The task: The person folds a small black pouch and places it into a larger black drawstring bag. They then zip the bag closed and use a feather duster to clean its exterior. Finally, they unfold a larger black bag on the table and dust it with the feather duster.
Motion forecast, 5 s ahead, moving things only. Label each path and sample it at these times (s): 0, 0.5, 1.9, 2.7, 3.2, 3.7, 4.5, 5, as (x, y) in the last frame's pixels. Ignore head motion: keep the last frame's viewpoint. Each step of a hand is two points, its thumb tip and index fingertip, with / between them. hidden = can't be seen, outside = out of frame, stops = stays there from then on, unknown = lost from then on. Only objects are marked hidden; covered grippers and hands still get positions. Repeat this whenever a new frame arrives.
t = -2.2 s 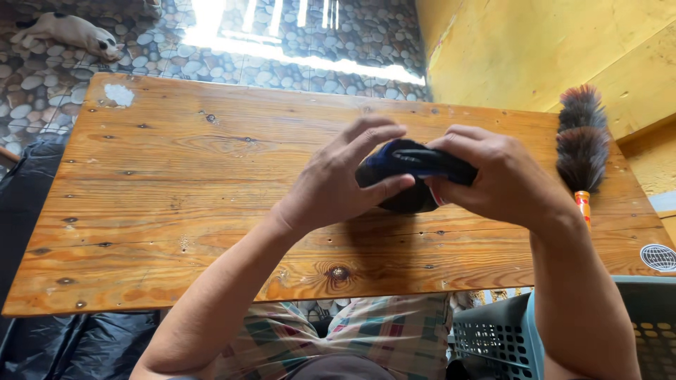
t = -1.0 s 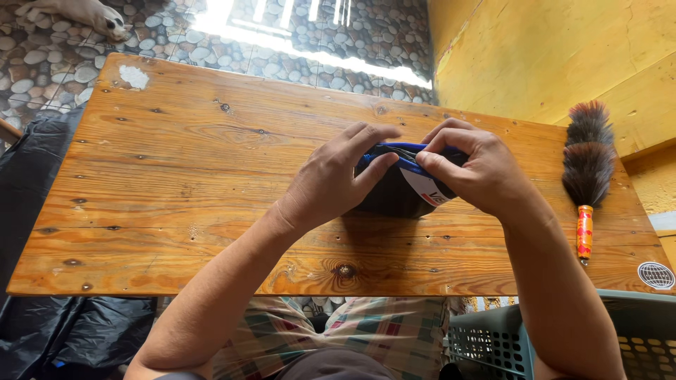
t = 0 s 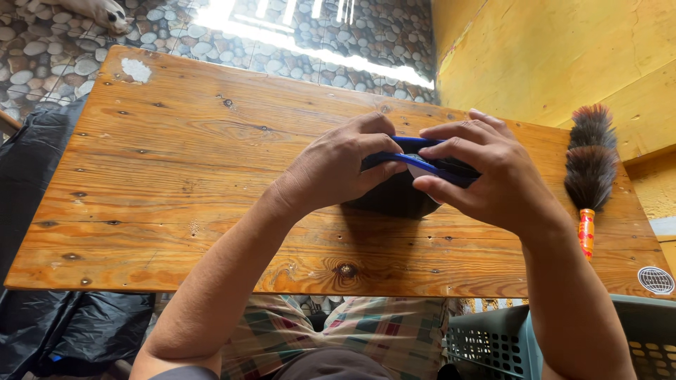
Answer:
left hand: (402, 166)/(402, 156) (402, 164)/(402, 157) (399, 170)/(392, 161) (398, 170)/(393, 163) (394, 177)/(390, 116) (395, 178)/(393, 166) (391, 171)/(391, 159) (390, 169)/(389, 159)
right hand: (420, 178)/(424, 160) (415, 173)/(424, 170) (409, 182)/(417, 165) (404, 171)/(419, 167) (405, 169)/(423, 165) (409, 168)/(425, 164) (404, 168)/(405, 145) (398, 169)/(401, 157)

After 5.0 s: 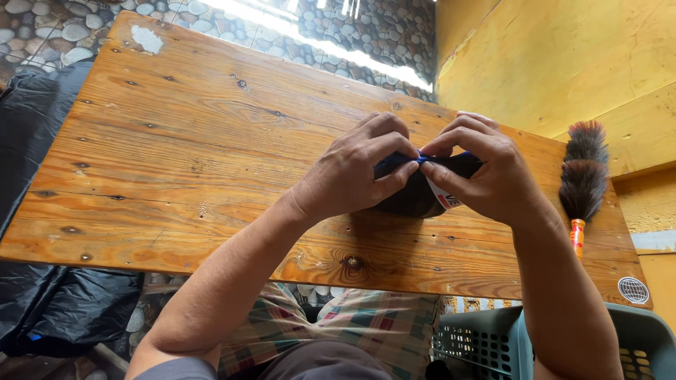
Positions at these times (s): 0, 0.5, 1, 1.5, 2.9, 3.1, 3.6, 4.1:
black pouch with blue zipper: (420, 182) (421, 181) (421, 182) (419, 182) (416, 179) (418, 179) (407, 187) (402, 204)
left hand: (415, 165)/(415, 155) (416, 162)/(420, 152) (413, 167)/(414, 157) (416, 164)/(411, 146) (412, 159)/(399, 124) (415, 163)/(412, 139) (411, 161)/(411, 152) (408, 168)/(402, 162)
right hand: (420, 166)/(424, 154) (421, 164)/(426, 154) (418, 170)/(425, 155) (419, 162)/(426, 155) (419, 157)/(424, 152) (420, 159)/(423, 152) (392, 168)/(390, 151) (383, 167)/(383, 168)

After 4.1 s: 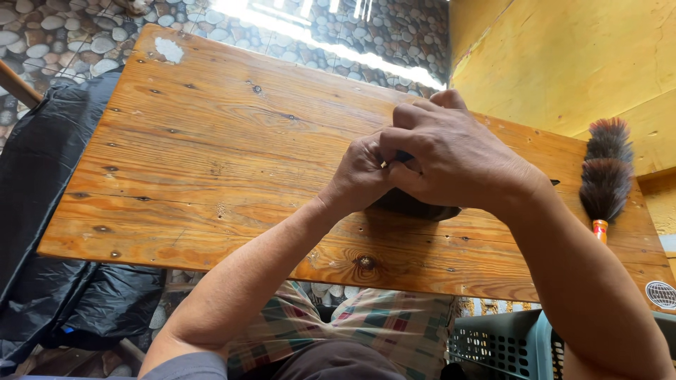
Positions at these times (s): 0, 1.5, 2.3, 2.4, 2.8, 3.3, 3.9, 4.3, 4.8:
black pouch with blue zipper: (414, 203) (412, 193) (424, 184) (426, 183) (426, 180) stops
left hand: (419, 167)/(413, 161) (419, 159)/(424, 139) (420, 150)/(425, 127) (420, 150)/(422, 130) (413, 150)/(409, 136) (415, 153)/(412, 139) (418, 158)/(415, 146) (417, 164)/(415, 151) (413, 161)/(414, 146)
right hand: (395, 166)/(395, 166) (417, 134)/(408, 119) (438, 127)/(433, 110) (436, 125)/(435, 108) (435, 176)/(441, 137) (434, 169)/(437, 146) (437, 166)/(433, 158) (440, 167)/(437, 157) (439, 163)/(429, 147)

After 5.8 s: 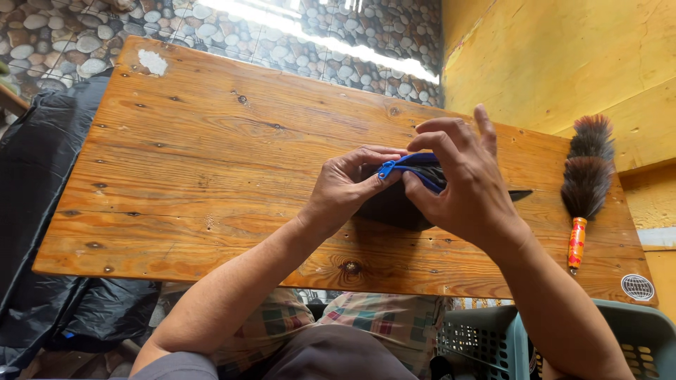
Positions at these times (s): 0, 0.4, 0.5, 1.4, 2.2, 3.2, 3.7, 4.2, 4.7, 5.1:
black pouch with blue zipper: (399, 192) (396, 194) (400, 193) (392, 186) (424, 187) (422, 193) stops
left hand: (395, 176)/(398, 161) (392, 175)/(396, 161) (393, 174)/(398, 162) (367, 172)/(368, 158) (423, 195)/(409, 180) (423, 195)/(407, 185) (422, 199)/(411, 182) (414, 198)/(401, 178) (413, 199)/(393, 186) (411, 200)/(391, 189)
right hand: (400, 178)/(410, 151) (378, 174)/(392, 166) (388, 174)/(388, 165) (414, 202)/(433, 157) (423, 201)/(433, 183) (423, 199)/(430, 177) (425, 200)/(430, 184) (428, 200)/(429, 190) (429, 202)/(428, 195) (428, 201)/(441, 160)

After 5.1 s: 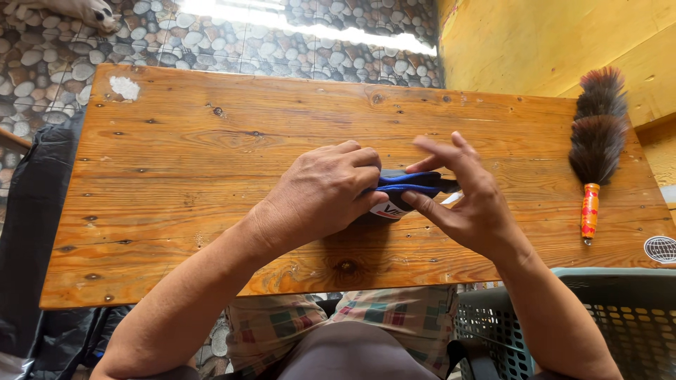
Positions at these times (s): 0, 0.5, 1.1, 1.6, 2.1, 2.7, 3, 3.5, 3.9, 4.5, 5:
black pouch with blue zipper: (395, 193) (398, 194) (396, 194) (395, 196) (395, 196) (388, 199) (390, 198) (387, 198) (386, 199) (380, 197) (376, 199)
left hand: (387, 199)/(365, 189) (387, 198)/(362, 186) (387, 199)/(361, 186) (390, 197)/(362, 186) (386, 195)/(379, 172) (384, 198)/(384, 166) (386, 198)/(384, 167) (387, 197)/(382, 167) (382, 201)/(374, 159) (370, 193)/(363, 181) (370, 197)/(364, 181)
right hand: (406, 197)/(413, 154) (405, 199)/(437, 182) (416, 207)/(429, 189) (413, 193)/(432, 195) (413, 191)/(430, 193) (398, 200)/(392, 184) (393, 203)/(397, 194) (395, 203)/(400, 196) (391, 201)/(400, 199) (389, 193)/(391, 187) (383, 191)/(376, 182)

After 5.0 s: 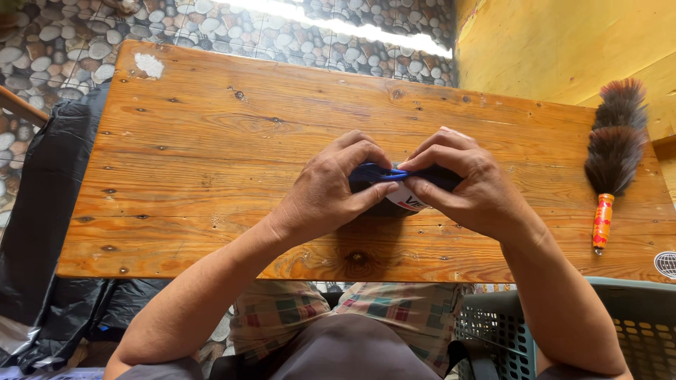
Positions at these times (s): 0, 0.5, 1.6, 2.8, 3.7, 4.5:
black pouch with blue zipper: (399, 189) (390, 188) (390, 189) (393, 190) (388, 186) (372, 188)
left hand: (394, 186)/(388, 170) (376, 174)/(375, 167) (354, 170)/(362, 161) (348, 166)/(366, 166) (386, 186)/(380, 157) (385, 176)/(380, 166)
right hand: (406, 182)/(400, 173) (404, 180)/(399, 174) (405, 182)/(401, 174) (406, 177)/(402, 171) (404, 181)/(399, 171) (350, 172)/(364, 155)

